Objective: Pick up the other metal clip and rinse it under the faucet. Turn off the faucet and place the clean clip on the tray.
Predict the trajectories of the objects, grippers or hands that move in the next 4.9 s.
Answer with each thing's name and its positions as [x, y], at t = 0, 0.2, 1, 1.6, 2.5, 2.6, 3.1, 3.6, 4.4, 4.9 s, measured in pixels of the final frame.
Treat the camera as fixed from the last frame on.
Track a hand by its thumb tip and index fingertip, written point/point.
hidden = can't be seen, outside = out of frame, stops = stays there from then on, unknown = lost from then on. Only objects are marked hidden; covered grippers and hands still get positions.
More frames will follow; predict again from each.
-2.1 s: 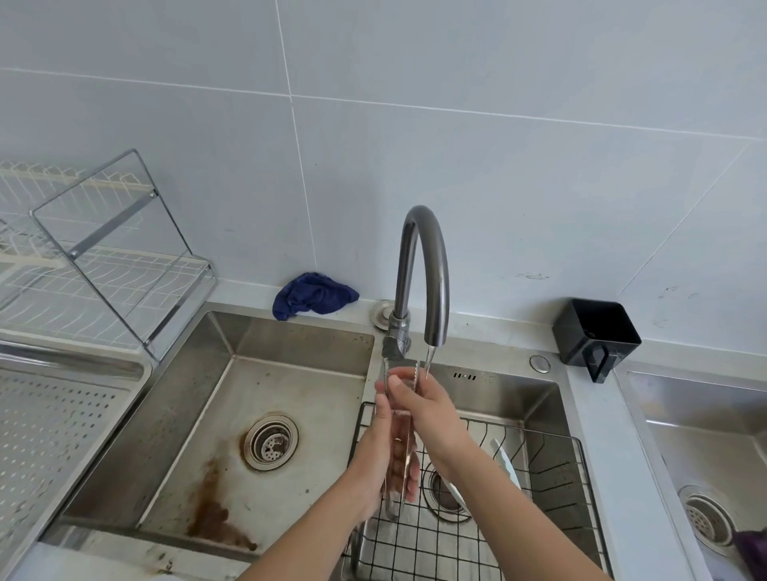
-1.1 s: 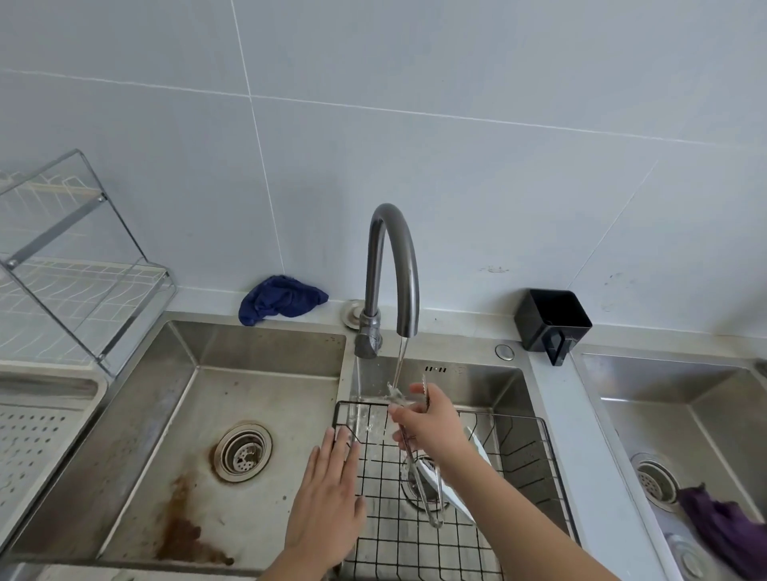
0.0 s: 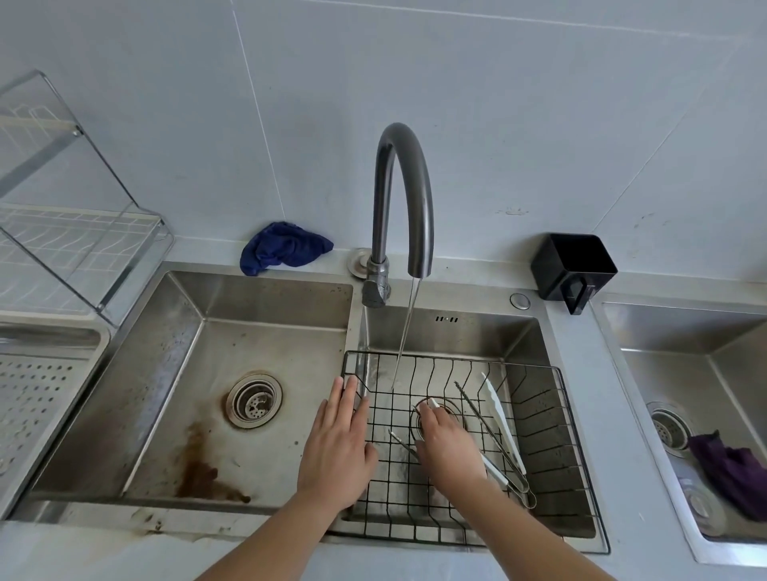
metal tongs: [436, 465] [434, 467] [447, 463] [447, 463] [450, 473] [451, 475] [436, 462] [417, 437] [182, 481] outside
metal tongs: [489, 441] [489, 441] [489, 441] [489, 441] [489, 434] [490, 434] [490, 436] [491, 435] [299, 424] [8, 502]
left hand: [369, 446]/[362, 401] [365, 446]/[361, 401] [367, 441]/[353, 385] [367, 446]/[353, 387] [425, 449]/[414, 475] [425, 450]/[419, 478] [411, 441]/[416, 458] [388, 424]/[396, 442] [133, 480]/[149, 507] outside
right hand: [427, 436]/[422, 402] [433, 431]/[420, 417] [372, 284]/[389, 296] [373, 271]/[369, 277] [513, 449]/[514, 455] [515, 454]/[514, 456] [521, 448]/[516, 453] [524, 442]/[530, 450] [347, 431]/[350, 443] [41, 512]/[53, 521]

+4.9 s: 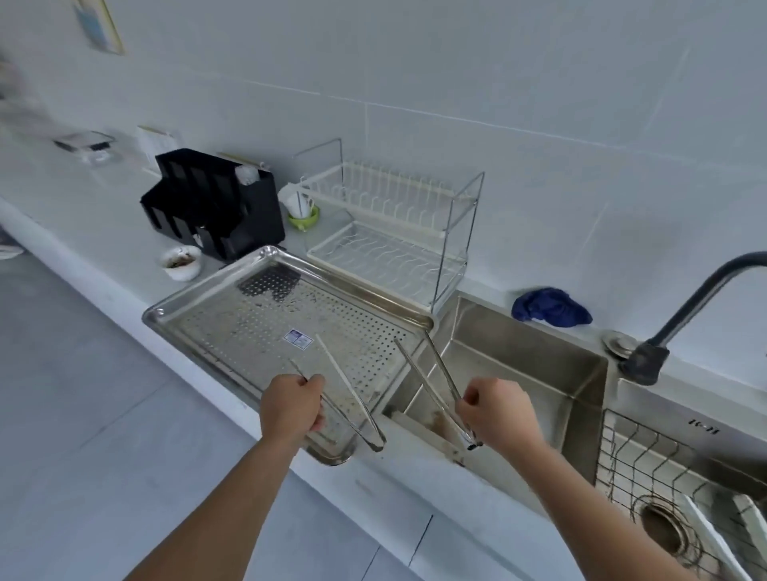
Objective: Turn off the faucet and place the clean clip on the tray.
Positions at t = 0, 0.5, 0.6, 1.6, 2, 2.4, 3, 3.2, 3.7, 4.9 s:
metal tongs: [342, 401] [264, 371] [260, 361] [251, 328] [249, 325] [250, 324] [242, 317] stops
metal tongs: [440, 389] [340, 349] [335, 340] [286, 311] stops
white-tipped tongs: [731, 533] [731, 533] [731, 533] [731, 533] [731, 533] [731, 533] [731, 533] [731, 533] [731, 533] [751, 558]
left hand: [311, 382]/[314, 405] [237, 356]/[240, 374] [234, 345]/[237, 362] [230, 312]/[230, 325] [230, 306]/[230, 318] [246, 305]/[246, 306] [277, 307]/[283, 296] [299, 311]/[306, 298] [402, 372]/[407, 352] [656, 503]/[649, 462]
right hand: [461, 403]/[463, 412] [361, 354]/[364, 362] [351, 344]/[356, 352] [295, 322]/[294, 322] [293, 317]/[293, 322] [298, 316]/[300, 320] [308, 316]/[319, 313] [326, 322]/[339, 319] [430, 391]/[443, 389] [756, 572]/[762, 566]

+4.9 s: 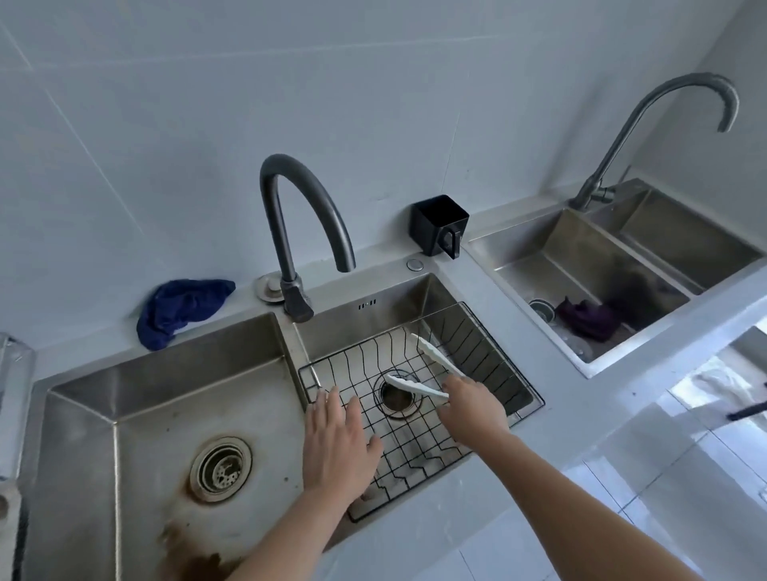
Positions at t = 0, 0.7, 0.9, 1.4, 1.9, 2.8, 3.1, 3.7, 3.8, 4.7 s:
white-tipped tongs: [439, 377] [427, 377] [431, 374] [412, 378] [318, 426] outside outside outside outside outside
left hand: [376, 428]/[353, 392] [379, 433]/[346, 405] [378, 432]/[345, 401] [358, 444]/[313, 415] [226, 572]/[140, 564] outside outside outside outside outside
right hand: [445, 402]/[444, 389] [436, 394]/[439, 352] [444, 390]/[448, 352] [424, 401]/[427, 358] [329, 461]/[314, 392] outside outside outside outside outside

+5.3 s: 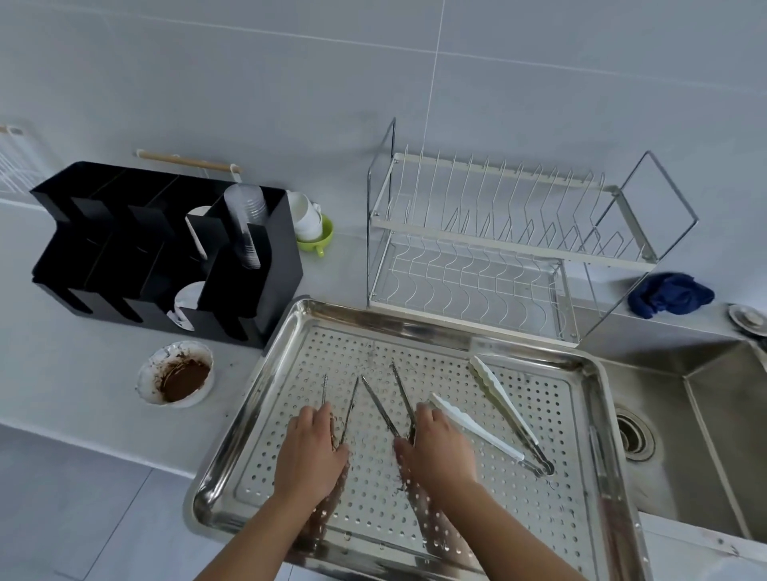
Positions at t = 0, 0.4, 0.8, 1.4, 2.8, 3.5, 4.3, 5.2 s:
metal tongs: [397, 413] [399, 435] [400, 440] stops
white-tipped tongs: [500, 424] [500, 424] [500, 424] [500, 424] [484, 416] [477, 465] [468, 461] [467, 455]
left hand: [349, 437]/[328, 395] [353, 435]/[326, 394] [354, 435]/[329, 406] [354, 432]/[327, 397] [312, 419]/[314, 396] [316, 417]/[315, 389] [319, 417]/[315, 395] [358, 430]/[328, 391]
right hand: [395, 436]/[415, 417] [387, 451]/[422, 424] [387, 446]/[426, 417] [381, 448]/[420, 423] [473, 429]/[501, 394] [449, 469]/[503, 454] [440, 464]/[512, 446] [389, 448]/[414, 451]

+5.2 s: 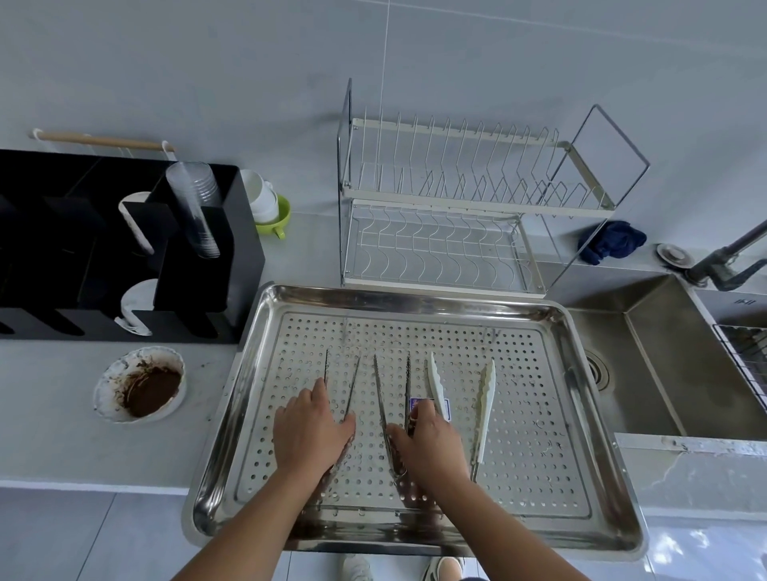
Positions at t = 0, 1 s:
left hand: [354, 409]/[316, 376] [343, 397]/[313, 373]
right hand: [389, 420]/[412, 419] [422, 420]/[418, 407]

